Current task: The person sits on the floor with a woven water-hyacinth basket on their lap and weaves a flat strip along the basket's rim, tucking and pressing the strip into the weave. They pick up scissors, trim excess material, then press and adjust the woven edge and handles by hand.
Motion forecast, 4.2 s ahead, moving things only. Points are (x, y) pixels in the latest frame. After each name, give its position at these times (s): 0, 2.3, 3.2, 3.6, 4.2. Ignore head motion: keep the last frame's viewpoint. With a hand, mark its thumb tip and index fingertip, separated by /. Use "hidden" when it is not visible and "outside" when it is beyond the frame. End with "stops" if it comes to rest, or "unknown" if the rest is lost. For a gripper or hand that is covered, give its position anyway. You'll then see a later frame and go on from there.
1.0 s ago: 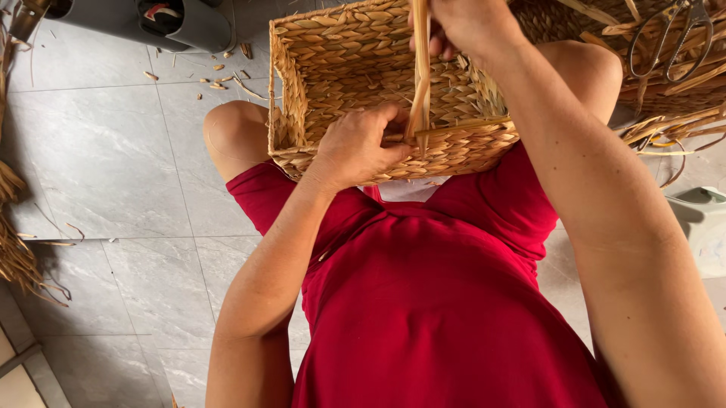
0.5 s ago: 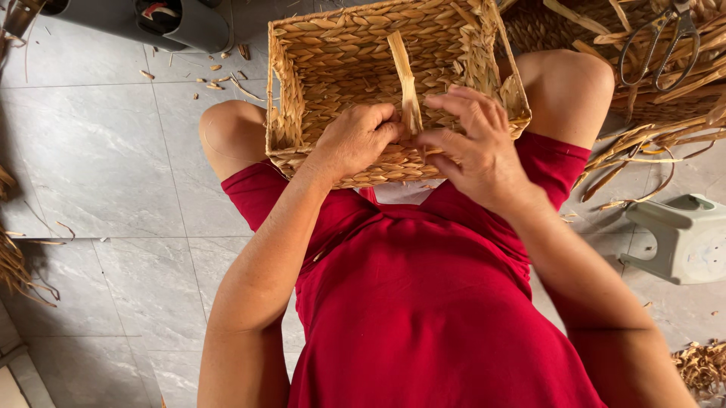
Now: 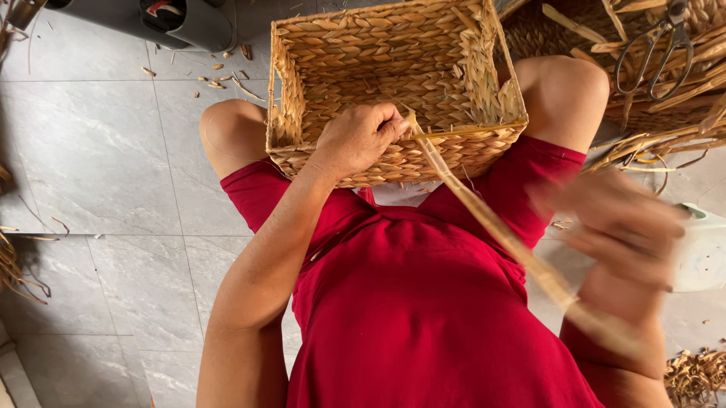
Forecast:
rectangular woven water-hyacinth basket: (392, 88) (116, 85) (114, 80) (117, 79) (105, 79)
flat dried water-hyacinth strip: (516, 247) (133, 48) (116, 64) (213, 219) (219, 161)
left hand: (404, 123)/(394, 133) (151, 130)/(127, 112) (136, 114)/(139, 120) (139, 113)/(141, 119) (138, 130)/(137, 116)
right hand: (529, 235)/(530, 211) outside/(152, 13) (143, 141)/(124, 129) (98, 214)/(96, 209) (206, 163)/(213, 162)

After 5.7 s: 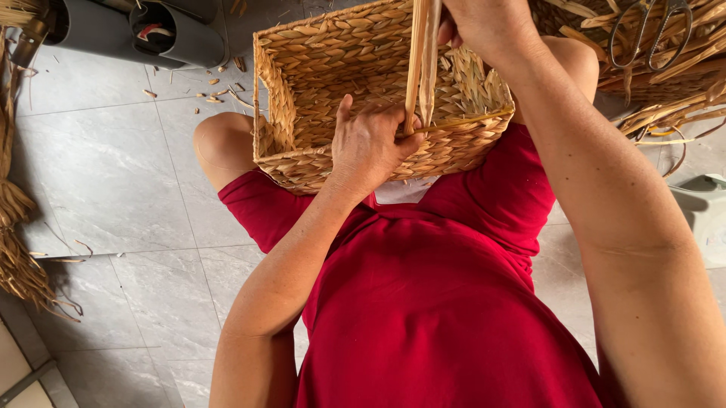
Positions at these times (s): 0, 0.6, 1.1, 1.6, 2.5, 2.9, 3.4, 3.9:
flat dried water-hyacinth strip: (423, 51) (410, 55) (524, 248) (555, 146) (403, 42) (425, 44) (413, 49) (420, 59)
left hand: (423, 139)/(410, 130) (408, 116)/(405, 120) (414, 112)/(403, 123) (410, 132)/(405, 124) (419, 136)/(401, 123) (424, 136)/(405, 133) (420, 142)/(400, 117) (415, 124)/(405, 121)

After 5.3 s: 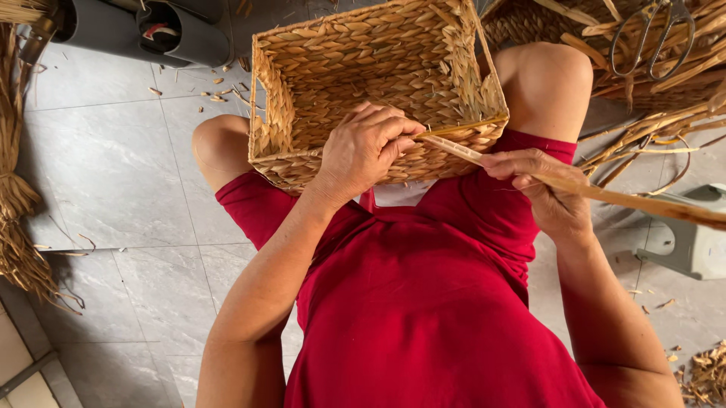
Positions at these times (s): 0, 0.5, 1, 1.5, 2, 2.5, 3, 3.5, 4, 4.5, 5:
flat dried water-hyacinth strip: (567, 186) (387, 66) (455, 58) (441, 58) (430, 67) (428, 98) (480, 195) (485, 203) (467, 273) (435, 56) (443, 51)
left hand: (416, 145)/(417, 131) (424, 127)/(408, 130) (439, 142)/(423, 126) (436, 140)/(422, 130) (427, 134)/(420, 125) (422, 122)/(408, 131) (427, 116)/(411, 131) (424, 121)/(413, 127) (414, 135)/(429, 125) (430, 137)/(419, 122) (437, 137)/(418, 129)
right hand: (518, 177)/(500, 168) (370, 22)/(362, 23) outside outside/(446, 17) (437, 41)/(430, 56) (453, 163)/(456, 158) (458, 171)/(437, 159) (463, 176)/(460, 165) (432, 212)/(428, 198) unknown

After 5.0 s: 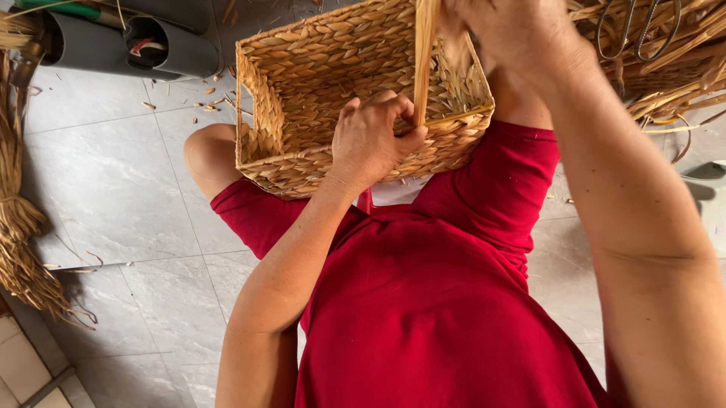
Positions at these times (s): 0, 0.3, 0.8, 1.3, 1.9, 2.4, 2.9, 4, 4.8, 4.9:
flat dried water-hyacinth strip: (424, 48) (418, 48) (420, 69) (422, 125) (482, 215) (431, 92) (428, 46) (425, 61) (427, 85) (429, 84)
left hand: (426, 133)/(406, 127) (424, 136)/(408, 124) (418, 126)/(411, 119) (420, 120)/(405, 125) (421, 122)/(411, 118) (424, 136)/(416, 126) (431, 128)/(414, 120) (423, 137)/(408, 111) (425, 118)/(415, 117) (425, 115)/(414, 117)
right hand: outside/(450, 3) outside/(423, 10) (430, 52)/(431, 53) (439, 204)/(439, 198) (455, 171)/(447, 163) (435, 79)/(439, 83) unknown

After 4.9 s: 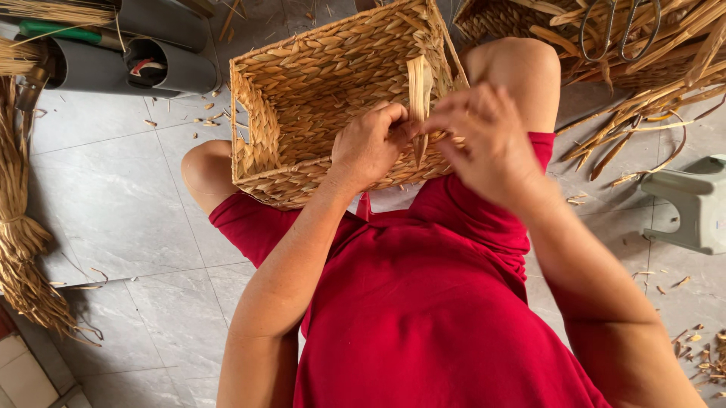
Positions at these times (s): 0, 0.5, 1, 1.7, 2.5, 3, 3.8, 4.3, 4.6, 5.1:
flat dried water-hyacinth strip: (420, 96) (463, 200) (539, 189) (418, 55) (421, 80) (420, 84) (469, 199) (475, 216) (434, 60) (437, 74)
left hand: (416, 126)/(406, 128) (424, 126)/(409, 132) (428, 155)/(429, 131) (434, 118)/(422, 122) (442, 137)/(418, 123) (420, 122)/(415, 126) (431, 116)/(415, 129) (420, 134)/(434, 124) (426, 137)/(420, 132) (442, 132)/(423, 125)
right hand: (441, 130)/(436, 114) (488, 202)/(486, 171) (499, 184)/(490, 177) (428, 12)/(409, 3) (438, 58)/(425, 61) (458, 117)/(449, 97) (458, 162)/(446, 155) (455, 193)/(453, 181) (430, 44)/outside (451, 37)/(449, 32)

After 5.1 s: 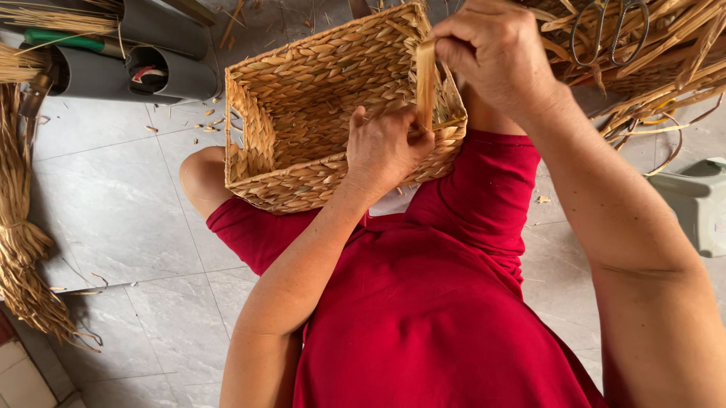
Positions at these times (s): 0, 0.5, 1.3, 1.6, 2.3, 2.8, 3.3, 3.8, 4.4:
flat dried water-hyacinth strip: (425, 77) (419, 90) (429, 109) (460, 168) (515, 162) (426, 64) (441, 85) (431, 97) (430, 99)
left hand: (432, 134)/(414, 127) (429, 139)/(405, 115) (427, 123)/(422, 123) (428, 120)/(414, 124) (439, 167)/(438, 132) (434, 119)/(425, 118) (456, 131)/(435, 125) (446, 138)/(422, 120) (429, 118)/(422, 133)
right hand: (437, 41)/(435, 37) (432, 62)/(417, 56) (457, 142)/(440, 125) (483, 186)/(481, 180) (496, 158)/(486, 157) (433, 33)/(424, 19) (455, 55)/(443, 53) (445, 81)/(433, 74) (460, 143)/(455, 127)

